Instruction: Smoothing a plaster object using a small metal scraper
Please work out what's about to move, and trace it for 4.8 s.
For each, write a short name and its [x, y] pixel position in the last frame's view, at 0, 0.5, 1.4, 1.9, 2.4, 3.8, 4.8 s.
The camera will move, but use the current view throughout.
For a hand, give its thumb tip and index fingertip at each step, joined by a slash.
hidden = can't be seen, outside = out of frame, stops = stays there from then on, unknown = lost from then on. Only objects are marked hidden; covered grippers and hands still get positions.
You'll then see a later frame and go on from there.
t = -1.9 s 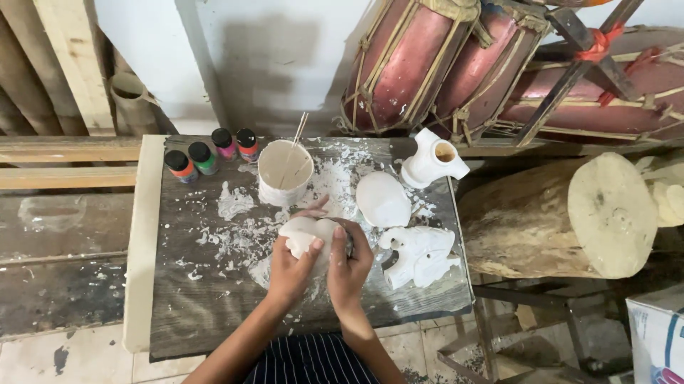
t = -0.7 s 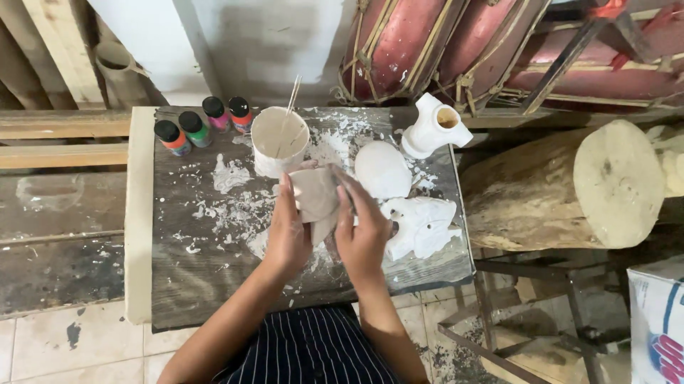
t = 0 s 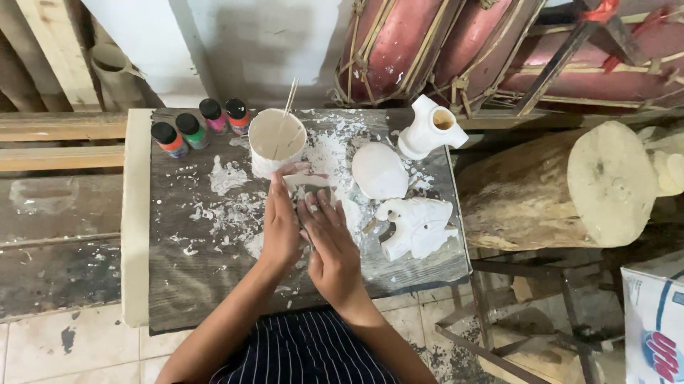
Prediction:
white plaster fish figure: [302, 192] [305, 208] [303, 216] [301, 220] [308, 226] [303, 208] [306, 210]
small gray scraper sheet: [311, 195] [363, 207] [315, 192] [310, 207] [313, 202] [314, 234] [353, 221]
left hand: [275, 178]/[299, 165] [270, 171]/[313, 177] [280, 174]/[313, 169] [286, 192]/[308, 175] [299, 191]/[299, 182] [274, 188]/[306, 180] [276, 178]/[317, 186]
right hand: [316, 235]/[299, 207] [383, 200]/[376, 192] [315, 222]/[309, 192] [315, 243]/[307, 216] [314, 212]/[307, 190] [317, 272]/[309, 248] [368, 230]/[361, 220]

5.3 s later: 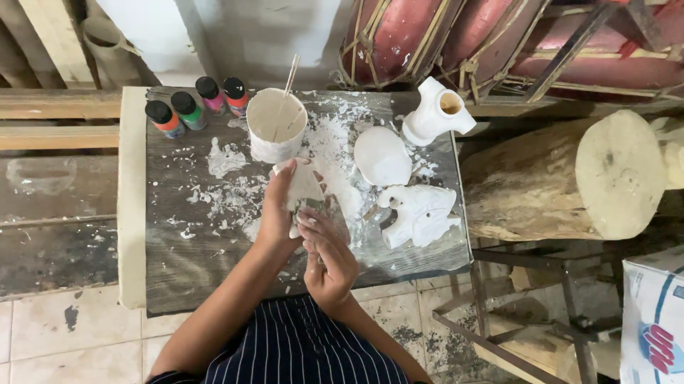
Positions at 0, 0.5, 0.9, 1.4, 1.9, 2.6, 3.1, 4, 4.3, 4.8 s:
white plaster fish figure: [303, 190] [302, 194] [293, 181] [303, 199] [301, 200] [299, 207] [307, 213] [315, 217] [303, 212] [303, 217]
small gray scraper sheet: [311, 211] [355, 200] [301, 210] [339, 201] [373, 177] [314, 185] [316, 176] [328, 177] [347, 185] [324, 190]
left hand: [294, 163]/[310, 160] [283, 155]/[303, 155] [274, 160]/[289, 157] [280, 164]/[306, 154] [274, 165]/[317, 169] [274, 175]/[307, 180] [302, 170]/[304, 162] [300, 187]/[287, 172] [285, 185]/[291, 178] [297, 186]/[299, 175]
right hand: [305, 237]/[295, 231] [366, 213]/[352, 210] [297, 244]/[288, 245] [364, 186]/[352, 175] [407, 179]/[391, 172] [323, 223]/[316, 197] [323, 203]/[313, 176] [350, 175]/[337, 175] [378, 177]/[366, 181] [323, 199]/[314, 198]

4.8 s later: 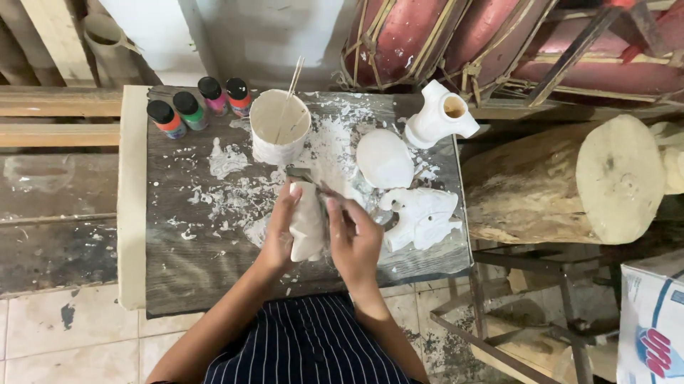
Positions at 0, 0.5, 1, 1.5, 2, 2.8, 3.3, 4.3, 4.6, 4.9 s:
white plaster fish figure: [307, 221] [307, 223] [306, 228] [308, 232] [313, 230] [312, 229] [310, 234] [319, 242] [313, 236] [316, 234]
small gray scraper sheet: [329, 195] [318, 207] [321, 194] [327, 207] hidden hidden [323, 204] [349, 192] [331, 198] [331, 203]
left hand: [302, 190]/[303, 179] [298, 190]/[289, 177] [286, 187]/[312, 170] [312, 194]/[312, 176] [329, 215]/[329, 182] [343, 239]/[335, 207] [339, 249]/[328, 222] [339, 256]/[334, 223] [337, 246]/[336, 210] [339, 245]/[335, 216]
right hand: [328, 204]/[319, 202] [323, 219]/[316, 204] [318, 197]/[311, 186] [320, 203]/[313, 189] [330, 199]/[321, 189] [320, 198]/[312, 187] [325, 208]/[315, 203] [371, 179]/[354, 201] [341, 204]/[327, 197] [333, 204]/[325, 203]

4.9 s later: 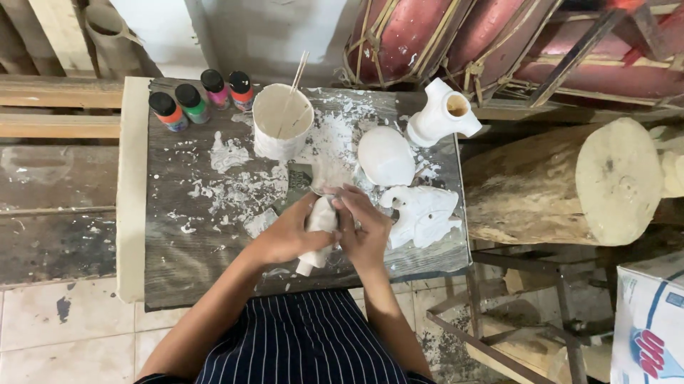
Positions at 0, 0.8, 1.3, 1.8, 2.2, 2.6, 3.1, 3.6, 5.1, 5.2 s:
white plaster fish figure: [318, 230] [314, 233] [322, 234] [321, 231] [304, 230] [304, 239] [317, 232] [298, 214] [292, 225] [293, 224]
small gray scraper sheet: [335, 199] [339, 201] [331, 204] [331, 206] [340, 194] [324, 213] [326, 203] [357, 196] [306, 198] [304, 211]
left hand: [342, 241]/[338, 212] [330, 235]/[340, 216] [339, 253]/[327, 220] [339, 255]/[313, 207] [322, 247]/[322, 211] [324, 254]/[323, 216] [332, 251]/[322, 215] [281, 187]/[316, 197] [292, 185]/[318, 189] [290, 189]/[316, 199]
right hand: [336, 200]/[329, 199] [342, 202]/[331, 205] [333, 206]/[328, 202] [327, 194]/[328, 191] [350, 186]/[342, 187] [320, 216]/[319, 209] [325, 202]/[326, 202] [377, 186]/[364, 183] [312, 215]/[298, 198] [310, 226]/[297, 213]

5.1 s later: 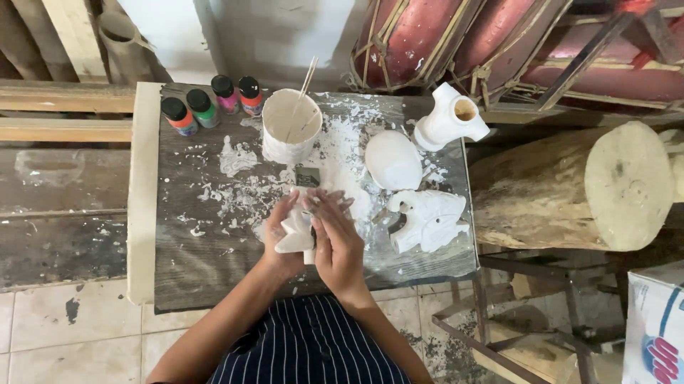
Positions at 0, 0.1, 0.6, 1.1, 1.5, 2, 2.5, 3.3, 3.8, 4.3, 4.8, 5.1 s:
white plaster fish figure: [298, 227] [299, 226] [309, 209] [326, 204] [317, 207] [310, 220] [305, 209] [306, 209] [311, 208] [319, 211] stops
small gray scraper sheet: [313, 201] [311, 214] [350, 226] [369, 212] [399, 211] [321, 211] [331, 204] [322, 207] [376, 198] [375, 207] [371, 214] [361, 208]
left hand: [298, 188]/[325, 191] [297, 192]/[322, 202] [284, 173]/[318, 182] [303, 201]/[306, 186] [281, 195]/[299, 174] [298, 202]/[304, 181] [310, 208]/[303, 186] [301, 203]/[301, 182] [284, 182]/[306, 176] [296, 186]/[312, 176] [293, 196]/[297, 186] [307, 186]/[301, 181]
right hand: [318, 218]/[305, 200] [316, 229]/[304, 216] [371, 223]/[358, 215] [390, 212]/[377, 199] [413, 216]/[398, 197] [321, 240]/[361, 179] [347, 219]/[334, 201] [329, 219]/[324, 210] [392, 191]/[387, 185] [377, 195]/[382, 190] [376, 196]/[369, 189] [350, 200]/[353, 194]

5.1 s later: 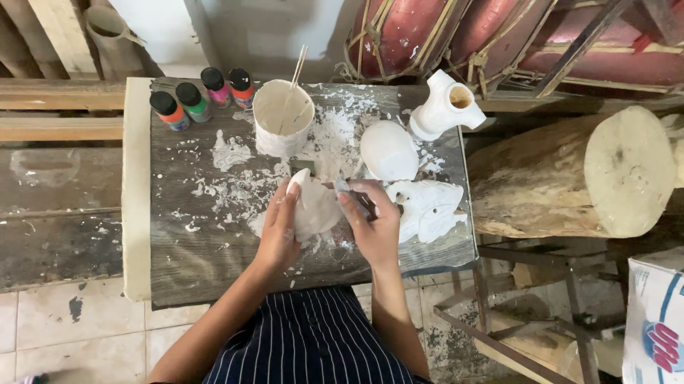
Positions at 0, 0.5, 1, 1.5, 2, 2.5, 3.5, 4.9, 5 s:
small gray scraper sheet: [354, 198] [323, 202] [331, 191] [320, 204] [328, 199] [334, 199] [368, 199] [321, 200] [324, 198]
left hand: [298, 177]/[293, 173] [291, 180]/[305, 176] [296, 182]/[308, 181] [292, 178]/[299, 176] [290, 179]/[306, 188] [292, 182]/[305, 185] [267, 178]/[298, 180] [290, 193]/[299, 187] [307, 202]/[325, 202]
right hand: [343, 191]/[346, 185] [332, 208]/[318, 203] [342, 200]/[328, 193] [336, 218]/[318, 209] [345, 213]/[328, 203] [353, 214]/[337, 206] [368, 187]/[369, 180] [327, 230]/[324, 201] [333, 225]/[323, 192]

